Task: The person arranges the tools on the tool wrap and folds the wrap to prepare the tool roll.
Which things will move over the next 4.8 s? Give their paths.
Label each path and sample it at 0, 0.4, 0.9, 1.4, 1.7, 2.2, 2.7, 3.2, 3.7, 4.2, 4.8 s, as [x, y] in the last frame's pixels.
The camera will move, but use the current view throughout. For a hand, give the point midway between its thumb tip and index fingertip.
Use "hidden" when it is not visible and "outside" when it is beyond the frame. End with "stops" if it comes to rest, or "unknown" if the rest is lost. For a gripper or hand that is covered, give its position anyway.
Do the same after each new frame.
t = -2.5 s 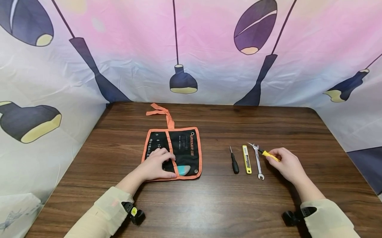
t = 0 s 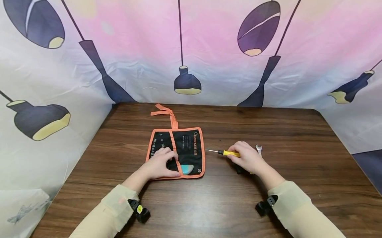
yellow-handled screwdriver: [226, 153] [218, 155] [210, 158] [205, 160] [202, 161] [197, 162] [192, 161] [189, 161] stops
right hand: [224, 156] [217, 157] [208, 160] [202, 162] [199, 162] [194, 164] [190, 163] [186, 162] [191, 160] [201, 161] [201, 161]

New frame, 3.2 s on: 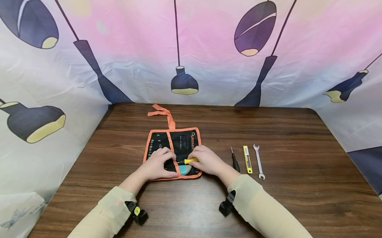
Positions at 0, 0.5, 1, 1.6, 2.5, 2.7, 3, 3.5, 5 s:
right hand: [184, 163] [189, 161] [198, 161] [199, 161] [194, 161] [192, 161] [190, 161] [186, 161] [178, 161]

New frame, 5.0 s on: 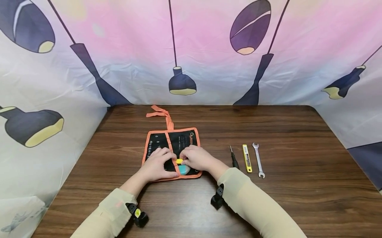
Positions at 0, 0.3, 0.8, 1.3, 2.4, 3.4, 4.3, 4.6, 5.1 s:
right hand: [177, 162] [176, 162] [177, 163] [177, 163] [206, 154] [233, 150] [249, 157] [253, 158] [256, 160]

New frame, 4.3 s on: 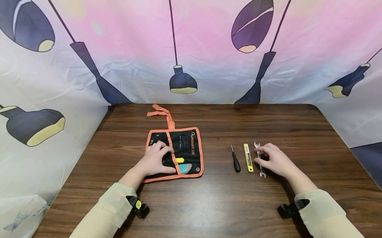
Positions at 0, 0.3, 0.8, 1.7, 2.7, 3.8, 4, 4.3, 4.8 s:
silver open-end wrench: [260, 159] [260, 159] [260, 159] [261, 156] [260, 150] [257, 153] stops
right hand: [251, 156] [254, 157] [257, 160] [258, 163] stops

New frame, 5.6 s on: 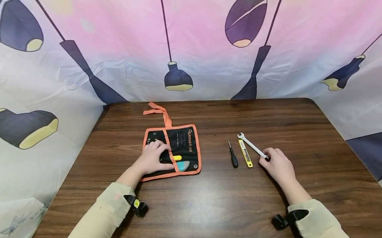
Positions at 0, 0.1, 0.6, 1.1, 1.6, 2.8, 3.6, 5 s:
silver open-end wrench: [253, 147] [253, 147] [255, 145] [260, 143] [259, 143] [266, 139] [265, 139] [242, 136]
right hand: [260, 157] [259, 156] [260, 153] [264, 152] [266, 151] [270, 144] [269, 142] [246, 138]

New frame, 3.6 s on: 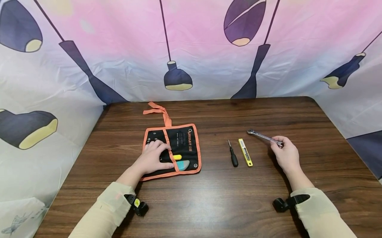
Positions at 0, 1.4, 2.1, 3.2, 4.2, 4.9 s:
silver open-end wrench: [265, 138] [242, 135] [229, 136] [211, 142] [196, 144] [188, 147]
right hand: [269, 141] [246, 137] [233, 138] [216, 141] [199, 143] [192, 146]

